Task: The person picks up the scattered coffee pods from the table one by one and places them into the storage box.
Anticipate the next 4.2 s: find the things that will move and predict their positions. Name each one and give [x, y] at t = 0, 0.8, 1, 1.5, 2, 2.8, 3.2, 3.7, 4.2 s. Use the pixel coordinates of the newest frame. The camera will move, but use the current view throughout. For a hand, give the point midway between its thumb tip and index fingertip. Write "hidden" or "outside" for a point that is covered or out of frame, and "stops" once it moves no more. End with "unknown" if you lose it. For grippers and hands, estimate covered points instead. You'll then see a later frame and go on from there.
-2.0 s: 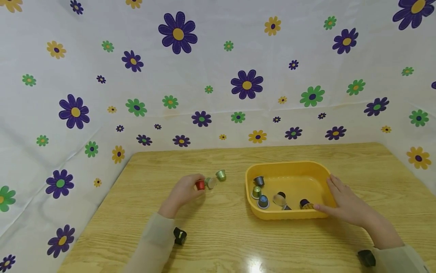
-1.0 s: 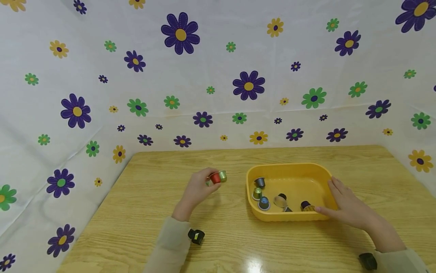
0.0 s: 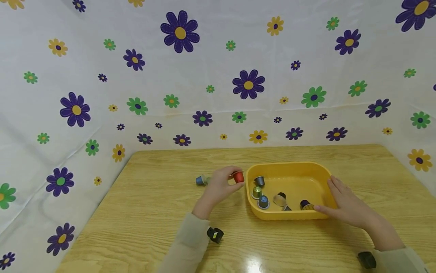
red coffee pod: [238, 177] [253, 180] [256, 181] [262, 180] [267, 180] [269, 193] stops
left hand: [235, 175] [249, 178] [252, 179] [257, 178] [262, 178] [264, 178] [262, 178] [252, 178] [241, 179]

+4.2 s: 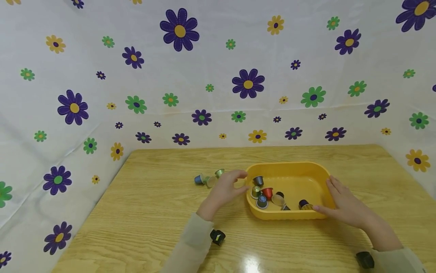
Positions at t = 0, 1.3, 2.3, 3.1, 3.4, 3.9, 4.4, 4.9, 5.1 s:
left hand: [240, 178] [221, 179] [201, 175] [198, 175] [197, 177] [199, 179] [199, 180] [198, 176] [198, 174]

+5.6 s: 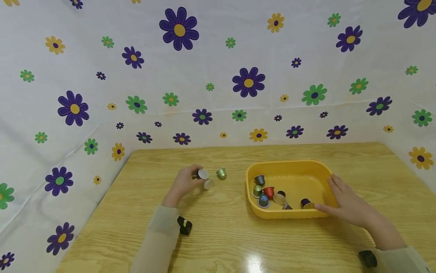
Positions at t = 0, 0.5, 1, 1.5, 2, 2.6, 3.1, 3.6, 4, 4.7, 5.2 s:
blue coffee pod: [200, 174] [203, 172] [206, 172] [212, 171] [218, 172] [228, 177] [234, 180] [243, 180] [253, 180] [265, 181] [273, 181]
left hand: [199, 172] [201, 170] [203, 169] [208, 169] [214, 170] [223, 174] [230, 177] [237, 178] [247, 179] [258, 179] [266, 179]

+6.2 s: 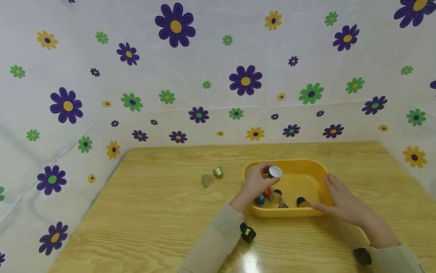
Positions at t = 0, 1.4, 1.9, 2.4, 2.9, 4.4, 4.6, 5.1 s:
left hand: [267, 170] [266, 167] [267, 168] [267, 167] [265, 168] [241, 174] [236, 173] [214, 175]

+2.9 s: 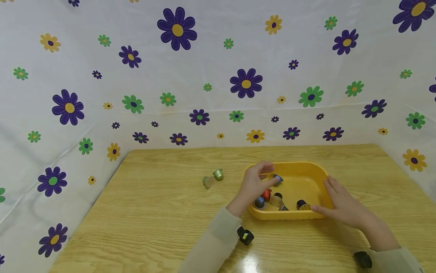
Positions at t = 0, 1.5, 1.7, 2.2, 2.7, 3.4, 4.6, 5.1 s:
left hand: [266, 170] [242, 176] [237, 175] [215, 177] [206, 176] [203, 173] [203, 180] [206, 183]

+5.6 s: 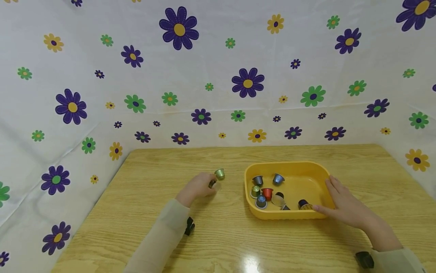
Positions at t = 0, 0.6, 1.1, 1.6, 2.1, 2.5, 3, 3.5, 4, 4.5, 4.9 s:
green coffee pod: [214, 185] [215, 186] [216, 183] [223, 175] [233, 173] [242, 174] [256, 177] [270, 178] [280, 178] [290, 179] [295, 178]
left hand: [210, 184] [210, 183] [212, 183] [218, 174] [228, 172] [237, 173] [249, 175] [262, 177] [272, 177] [281, 177] [286, 178]

